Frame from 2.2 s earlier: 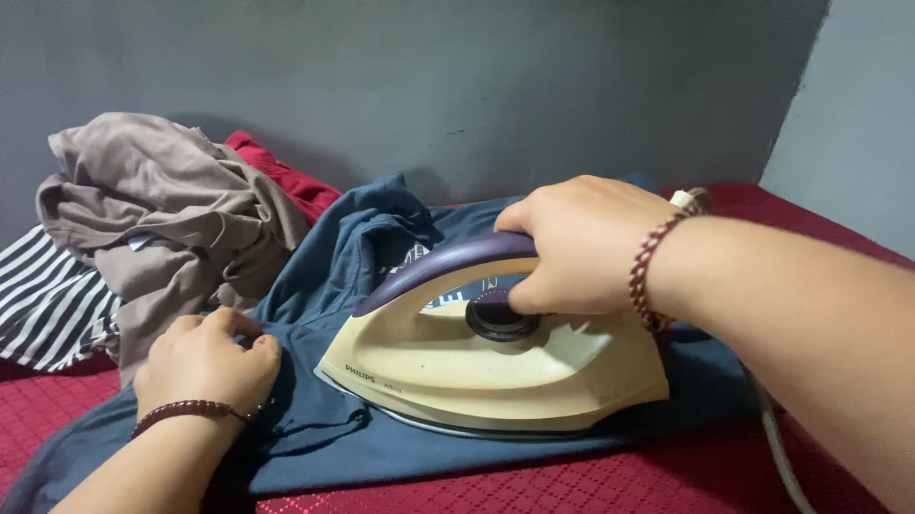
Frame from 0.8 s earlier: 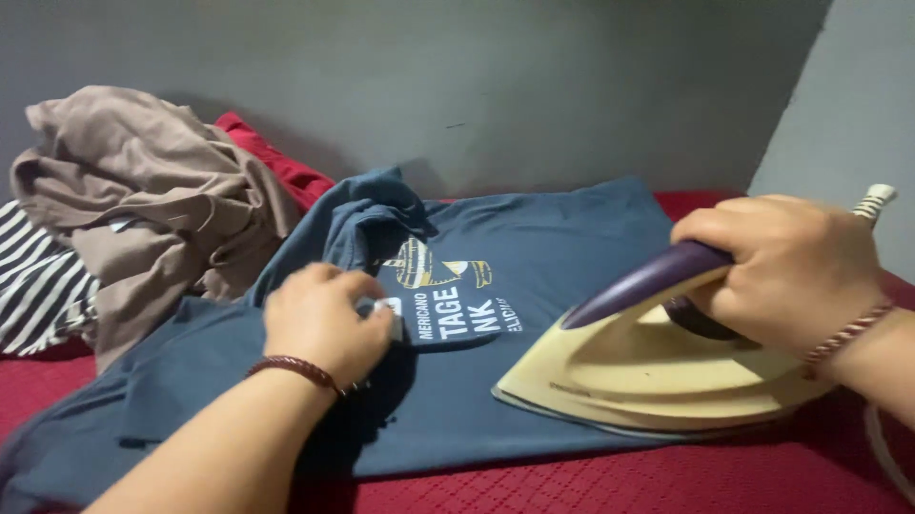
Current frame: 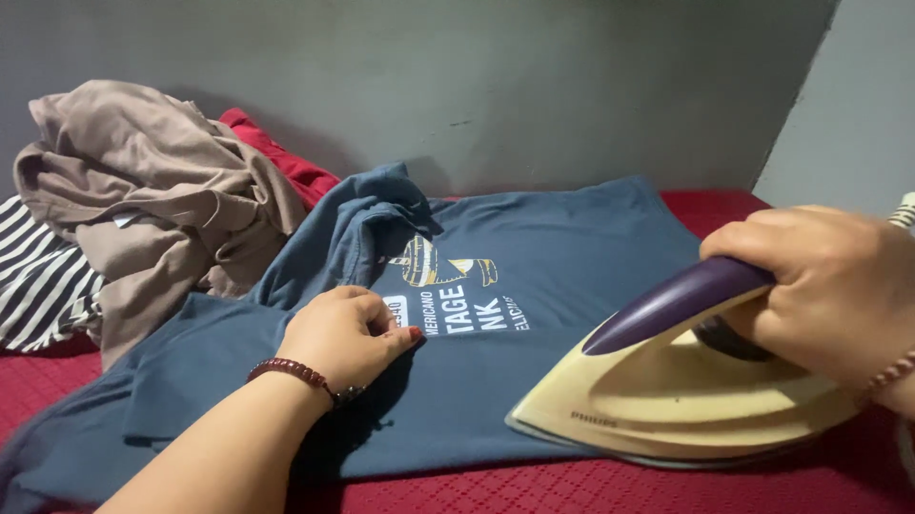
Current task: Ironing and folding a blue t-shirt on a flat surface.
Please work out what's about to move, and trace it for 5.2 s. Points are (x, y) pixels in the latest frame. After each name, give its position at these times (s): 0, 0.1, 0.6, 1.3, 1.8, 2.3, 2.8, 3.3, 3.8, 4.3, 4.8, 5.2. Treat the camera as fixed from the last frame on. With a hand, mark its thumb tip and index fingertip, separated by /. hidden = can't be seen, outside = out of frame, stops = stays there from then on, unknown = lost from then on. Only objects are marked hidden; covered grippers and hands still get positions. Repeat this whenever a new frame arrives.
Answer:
cream and purple iron: (701, 374) (713, 351) (704, 336) (673, 318) (648, 326) (659, 326) (662, 325) (641, 331) (647, 319) (633, 330) (601, 322) (602, 318)
right hand: (711, 284)/(707, 261) (719, 276)/(720, 248) (715, 260)/(712, 240) (679, 263)/(679, 233) (660, 248)/(658, 229) (674, 258)/(675, 237) (667, 246)/(675, 225) (641, 263)/(653, 244) (657, 246)/(661, 223) (634, 258)/(632, 233) (610, 243)/(609, 227) (613, 259)/(610, 230)

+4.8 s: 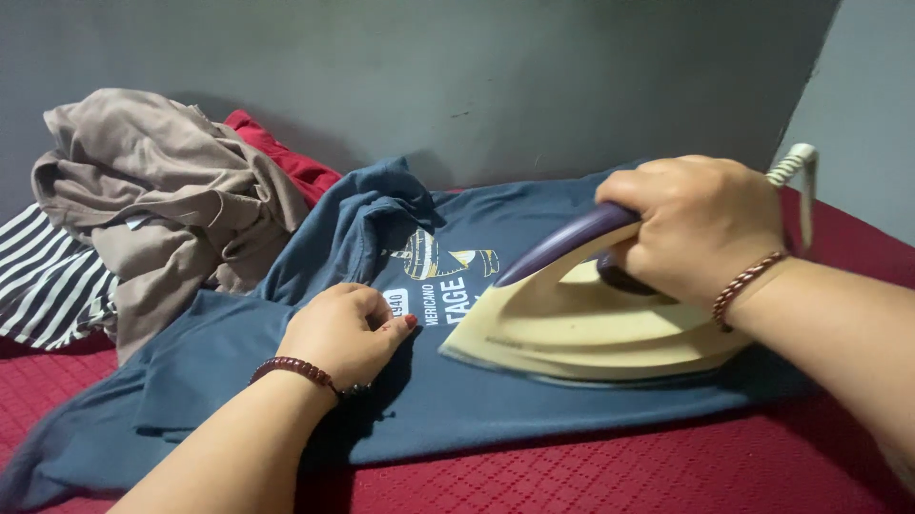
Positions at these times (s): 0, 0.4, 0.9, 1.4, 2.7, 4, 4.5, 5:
cream and purple iron: (603, 307) (605, 304) (582, 302) (582, 311) (536, 324) (568, 304) (595, 308) (577, 299)
left hand: (411, 322)/(384, 328) (411, 321)/(387, 327) (410, 321)/(384, 328) (408, 310)/(386, 318) (322, 318)/(331, 305) (298, 311)/(292, 295) (328, 319)/(288, 282) (291, 297)/(270, 277)
right hand: (611, 226)/(609, 210) (615, 243)/(611, 213) (592, 227)/(589, 213) (591, 241)/(589, 220) (550, 251)/(536, 232) (585, 227)/(574, 214) (611, 242)/(597, 221) (593, 227)/(582, 215)

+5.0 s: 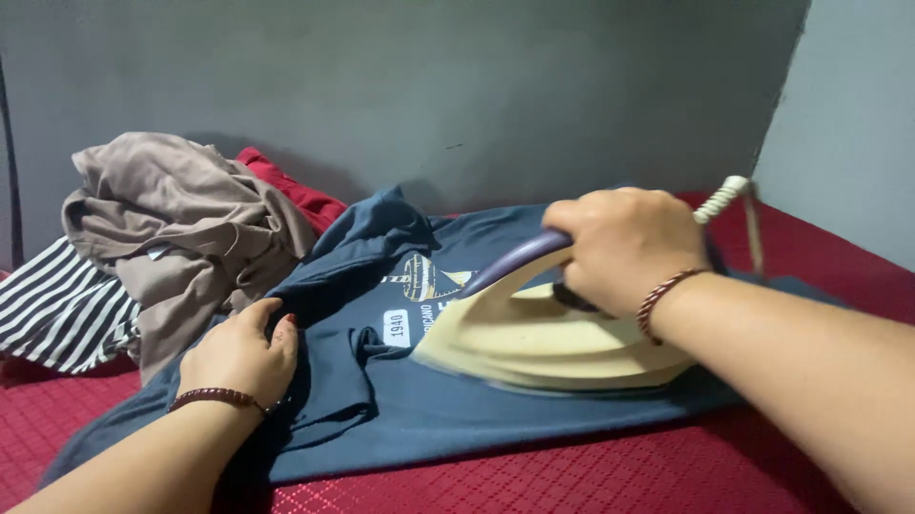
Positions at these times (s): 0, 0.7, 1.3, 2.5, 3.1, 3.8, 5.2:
cream and purple iron: (560, 317) (498, 351) (509, 333) (492, 330) (559, 319) (623, 309) (599, 314)
left hand: (292, 323)/(272, 305) (240, 300)/(246, 291) (239, 321)/(234, 304) (292, 327)/(224, 312) (286, 329)/(231, 310) (287, 331)/(235, 306) (281, 343)/(243, 319)
right hand: (572, 249)/(561, 239) (503, 278)/(497, 270) (518, 263)/(507, 255) (505, 260)/(492, 250) (567, 257)/(554, 239) (639, 243)/(623, 229) (610, 258)/(598, 239)

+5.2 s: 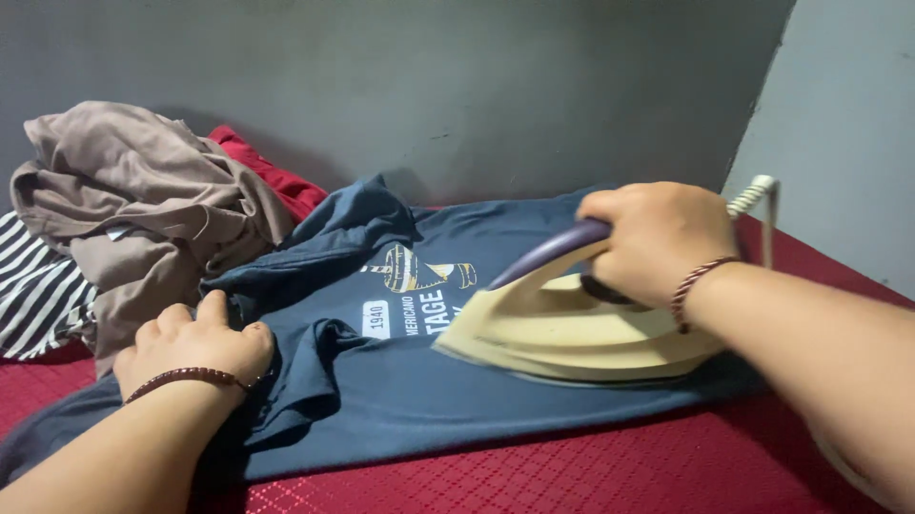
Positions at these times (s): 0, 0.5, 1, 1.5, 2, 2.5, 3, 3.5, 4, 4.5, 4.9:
cream and purple iron: (586, 310) (510, 324) (614, 307) (491, 332) (644, 297) (480, 332) (575, 311) (574, 319) (473, 339) (575, 317) (509, 337)
left hand: (256, 331)/(216, 304) (250, 333)/(191, 304) (249, 328)/(243, 300) (257, 336)/(247, 318) (257, 332)/(197, 307) (257, 331)/(179, 307) (255, 332)/(187, 305) (254, 332)/(197, 319) (252, 332)/(174, 305) (269, 319)/(256, 301) (330, 310)/(340, 299)
right hand: (599, 254)/(588, 235) (528, 251)/(518, 239) (629, 244)/(611, 226) (508, 259)/(497, 246) (660, 236)/(640, 216) (493, 260)/(484, 247) (587, 246)/(574, 230) (586, 256)/(574, 237) (487, 261)/(473, 247) (591, 254)/(568, 234) (522, 268)/(507, 252)

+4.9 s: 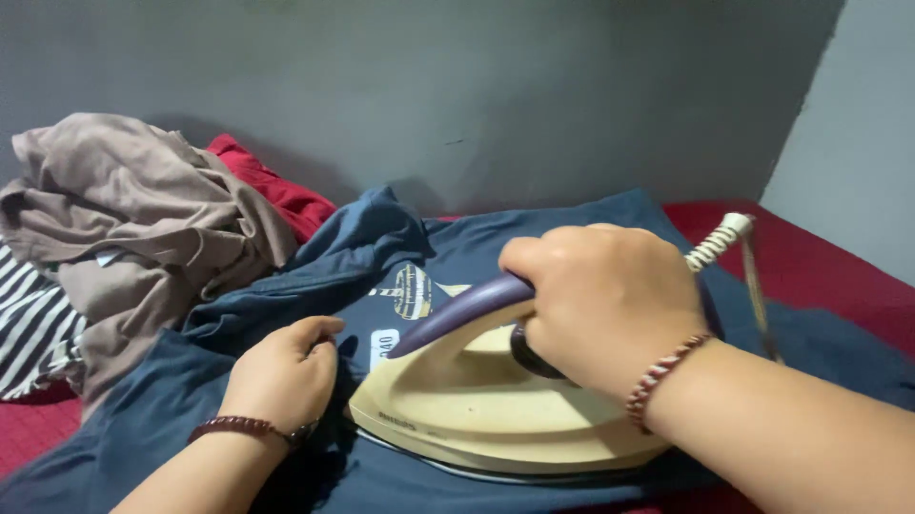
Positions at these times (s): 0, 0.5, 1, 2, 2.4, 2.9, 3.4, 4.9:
cream and purple iron: (522, 385) (579, 371) (565, 365) (565, 365) (565, 365) (565, 365) (565, 365) (554, 376)
blue printed t-shirt: (432, 368) (440, 375) (437, 369) (429, 377) (417, 374) (392, 378) (393, 384) (442, 383)
left hand: (326, 340)/(339, 325) (340, 324)/(342, 304) (354, 267)/(352, 264) (227, 262)/(223, 278) (243, 277)/(243, 275) (209, 282)/(235, 291) (181, 298)/(125, 279) (327, 359)/(313, 347)
right hand: (537, 307)/(520, 288) (562, 326)/(568, 305) (541, 195)/(523, 190) (721, 270)/(718, 265) (487, 210)/(471, 207) (350, 234)/(355, 235) (338, 289)/(329, 295) (542, 342)/(547, 327)

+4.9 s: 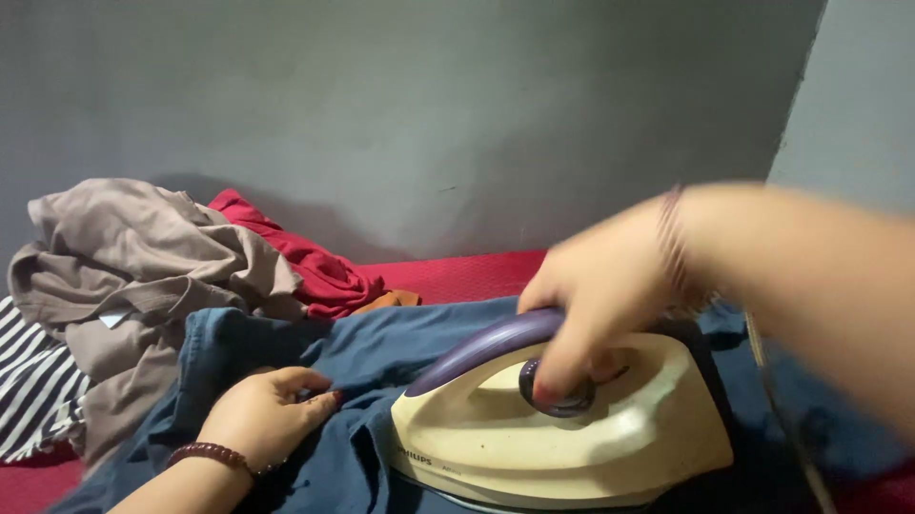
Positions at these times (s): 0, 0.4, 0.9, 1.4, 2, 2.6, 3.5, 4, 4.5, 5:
cream and purple iron: (563, 414) (646, 284) (507, 325) (675, 301) (515, 324) (683, 302) (591, 299) (575, 309) (379, 336) (489, 312)
left hand: (336, 398)/(322, 387) (329, 404)/(324, 402) (335, 347)/(341, 323) (354, 369)/(337, 343) (356, 369)/(337, 341) (354, 371)/(336, 342) (226, 374)/(210, 332) (251, 317)/(207, 332) (127, 312)/(129, 299) (247, 380)/(232, 338)
right hand: (550, 380)/(555, 363) (631, 235)/(617, 226) (493, 285)/(485, 260) (669, 254)/(661, 219) (514, 276)/(495, 248) (675, 258)/(673, 223) (587, 260)/(574, 225) (571, 270)/(557, 241) (372, 293)/(364, 275) (483, 271)/(478, 255)

